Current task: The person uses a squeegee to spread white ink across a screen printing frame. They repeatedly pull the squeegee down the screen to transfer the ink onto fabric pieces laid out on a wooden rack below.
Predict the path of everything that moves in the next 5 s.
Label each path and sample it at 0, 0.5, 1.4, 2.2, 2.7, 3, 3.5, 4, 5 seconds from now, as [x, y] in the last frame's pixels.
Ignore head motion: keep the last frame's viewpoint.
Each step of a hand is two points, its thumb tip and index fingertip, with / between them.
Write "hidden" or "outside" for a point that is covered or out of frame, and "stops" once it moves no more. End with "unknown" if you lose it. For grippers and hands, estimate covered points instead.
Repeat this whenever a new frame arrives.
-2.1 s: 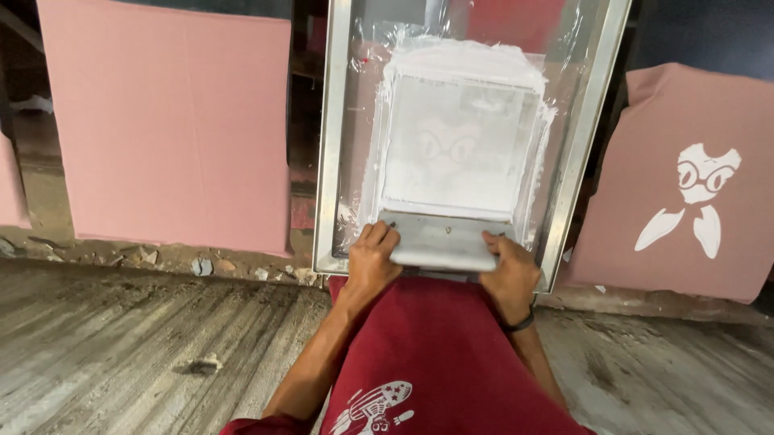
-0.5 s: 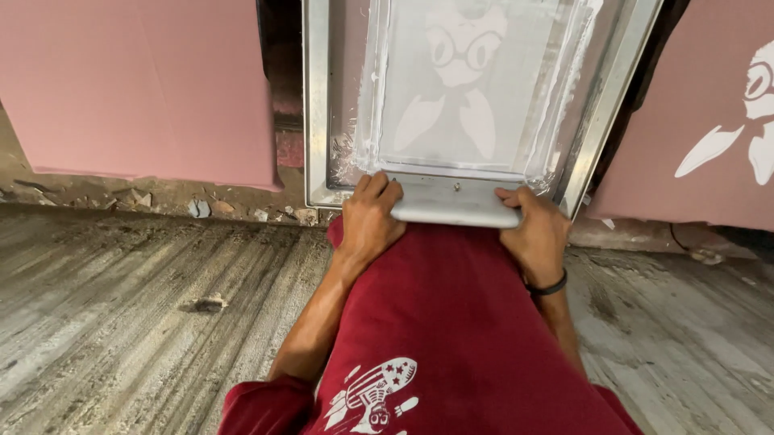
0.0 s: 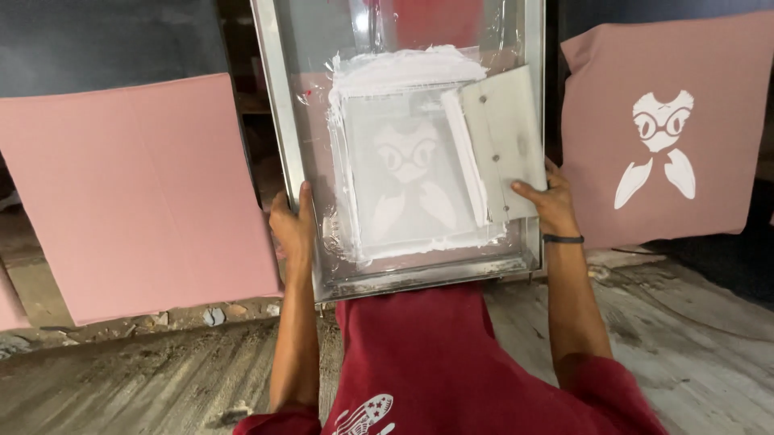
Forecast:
aluminum screen printing frame: [409, 115] [388, 119] [405, 90] stops
metal squeegee: [498, 147] [495, 130] [510, 111] [418, 211] [413, 108] [409, 133] [417, 219] [422, 196] [414, 234]
left hand: [308, 187]/[295, 193] [281, 158]/[272, 167] [294, 157]/[253, 151] [362, 232]/[365, 227] [352, 127]/[351, 116] [355, 159]/[354, 149] [364, 240]/[366, 235] [363, 214]/[363, 205] [363, 252]/[365, 248]
right hand: [508, 178]/[518, 168] [483, 174]/[501, 170] [504, 155]/[526, 139] [468, 222]/[460, 209] [469, 116]/[458, 98] [465, 146]/[453, 130] [471, 232]/[458, 216] [479, 203]/[462, 187] [462, 239]/[454, 230]

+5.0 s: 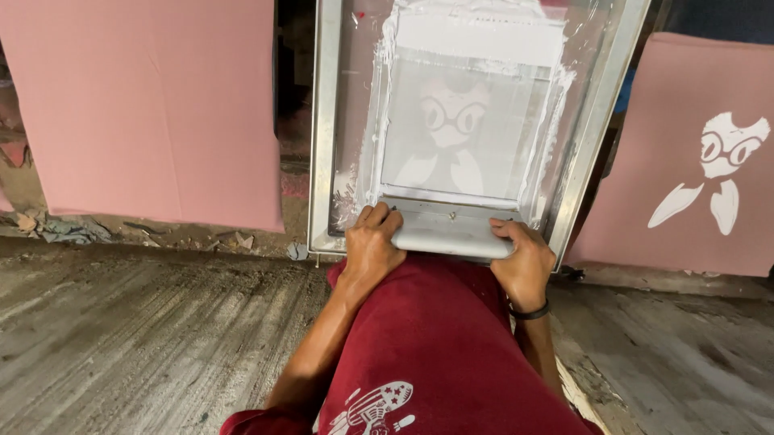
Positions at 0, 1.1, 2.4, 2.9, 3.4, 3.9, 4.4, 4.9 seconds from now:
aluminum screen printing frame: [464, 70] [461, 85] [424, 63] stops
metal squeegee: [450, 228] [546, 155] [423, 85] [412, 162] [401, 193] [429, 62] [415, 95] [405, 168]
left hand: [391, 235]/[396, 231] [316, 140]/[306, 147] [363, 94]/[360, 81] [356, 174]/[356, 156] [346, 207]/[348, 196] [370, 64]/[366, 52] [358, 101]/[358, 93] [351, 174]/[352, 166]
right hand: [497, 245]/[492, 233] [532, 198]/[549, 188] [465, 111]/[469, 88] [465, 189]/[456, 166] [445, 213]/[438, 204] [485, 82]/[479, 67] [468, 122]/[466, 108] [451, 189]/[450, 178]

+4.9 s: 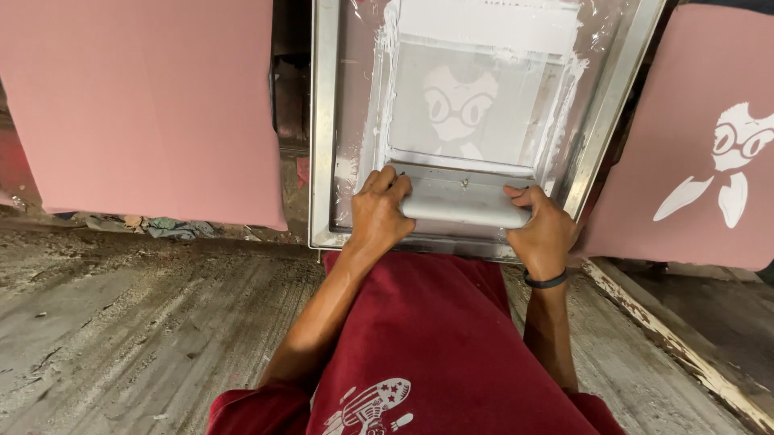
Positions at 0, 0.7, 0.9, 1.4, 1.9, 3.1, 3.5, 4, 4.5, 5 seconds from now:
aluminum screen printing frame: [469, 58] [469, 58] [469, 58] [458, 81] [446, 41] [557, 43] hidden hidden hidden hidden
metal squeegee: [463, 197] [450, 254] [456, 247] [567, 144] [571, 118] [549, 33] [476, 80] [447, 159] [487, 94] [467, 106]
left hand: [403, 203]/[406, 198] [394, 259]/[398, 253] [404, 255]/[402, 237] [330, 155]/[317, 159] [296, 122]/[282, 127] [407, 42]/outside [405, 101]/[408, 89] [384, 169]/[388, 156] [425, 104]/[431, 91] [405, 110]/[411, 97]
right hand: [511, 219]/[513, 208] [496, 272]/[496, 266] [499, 268]/[510, 254] [552, 185]/[567, 177] [536, 166]/[577, 140] [557, 96]/[587, 77] [532, 111]/[529, 74] [512, 179]/[494, 155] [540, 120]/[530, 94] [511, 123]/[512, 113]

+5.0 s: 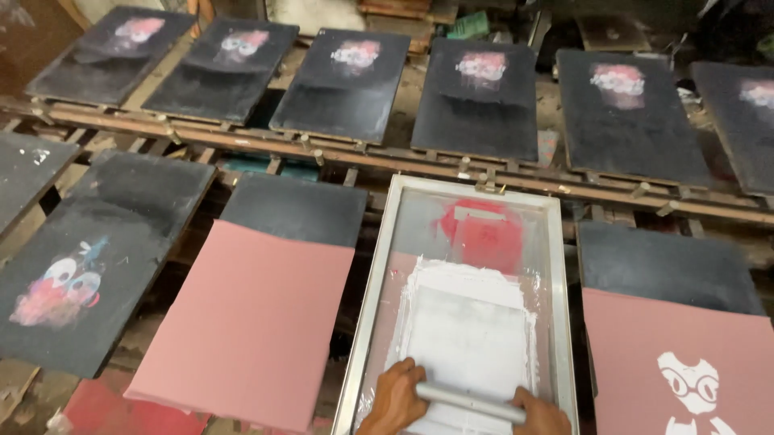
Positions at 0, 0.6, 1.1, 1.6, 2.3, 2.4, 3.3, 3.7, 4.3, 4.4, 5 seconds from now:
aluminum screen printing frame: [466, 307] [466, 307] [466, 307] [466, 307] [466, 307] [466, 307] [501, 355] [432, 309] [435, 317] [432, 313] [430, 344]
metal squeegee: [469, 400] outside [468, 352] [475, 418] outside outside [618, 415] [500, 338] [530, 360] [530, 357] [450, 379]
left hand: [415, 397]/[419, 385] outside [419, 351]/[418, 338] [418, 420]/[418, 411] outside outside [385, 383]/[378, 388] [337, 323]/[330, 336] [349, 340]/[345, 355] [348, 337]/[346, 349] [399, 394]/[400, 373]
right hand: [515, 423]/[513, 413] outside [518, 373]/[515, 360] outside/[528, 432] outside outside outside [501, 369]/[530, 362] [530, 385]/[554, 384] [532, 386]/[547, 380] [496, 417]/[494, 386]

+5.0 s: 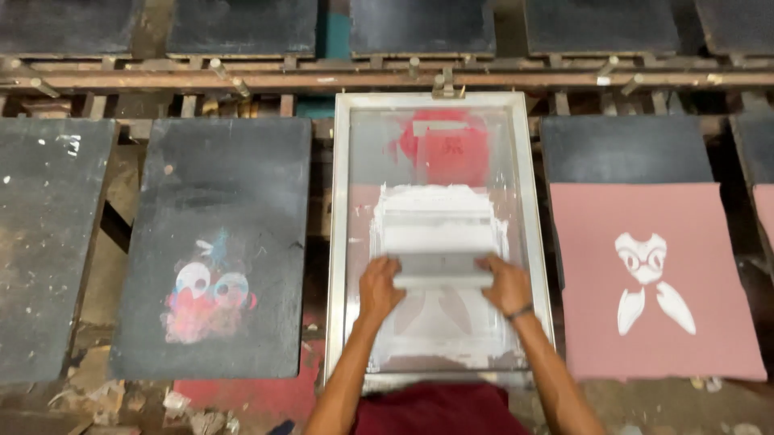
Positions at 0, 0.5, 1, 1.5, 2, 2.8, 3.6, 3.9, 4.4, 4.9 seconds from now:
aluminum screen printing frame: [437, 230] [437, 230] [437, 230] [437, 230] [437, 230] [437, 230] [437, 230] [437, 230] [443, 250] [486, 226]
metal squeegee: [443, 269] [445, 263] [447, 337] [441, 240] [456, 328] [456, 343] [463, 369] [454, 374] [518, 276] [553, 270]
left hand: [400, 291]/[398, 273] [402, 272]/[401, 258] [396, 357]/[399, 342] [396, 247]/[397, 238] [404, 343]/[405, 335] [403, 356]/[400, 344] [406, 389]/[403, 379] [401, 383]/[396, 375] [343, 301]/[333, 310] [340, 293]/[335, 302]
right hand: [485, 291]/[481, 267] [489, 274]/[484, 255] [506, 358]/[488, 330] [490, 248]/[480, 236] [512, 340]/[501, 328] [519, 356]/[500, 339] [527, 384]/[511, 366] [517, 387]/[502, 363] [522, 309]/[534, 306] [556, 308]/[567, 290]

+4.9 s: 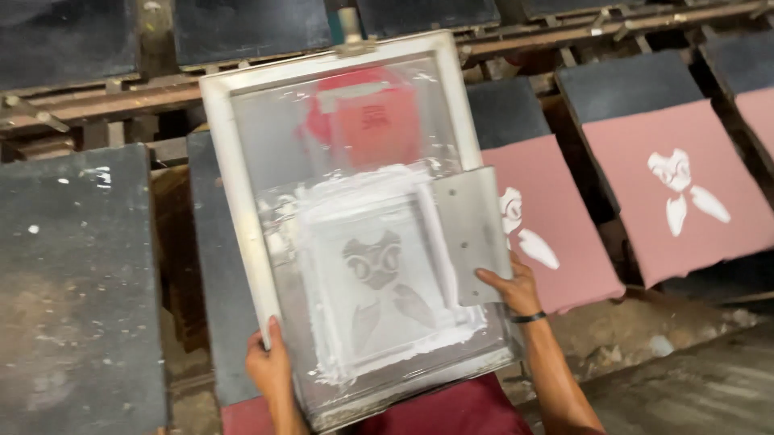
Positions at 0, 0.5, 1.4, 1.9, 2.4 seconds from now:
aluminum screen printing frame: [365, 224] [377, 232] [559, 207] [487, 193] [589, 187]
metal squeegee: [468, 238] [477, 233] [536, 253] [439, 248] [593, 264]
right hand: [478, 273]/[485, 253] [483, 268]/[487, 257] [559, 281]/[556, 277] [460, 278]/[460, 272] [592, 296]/[601, 291]

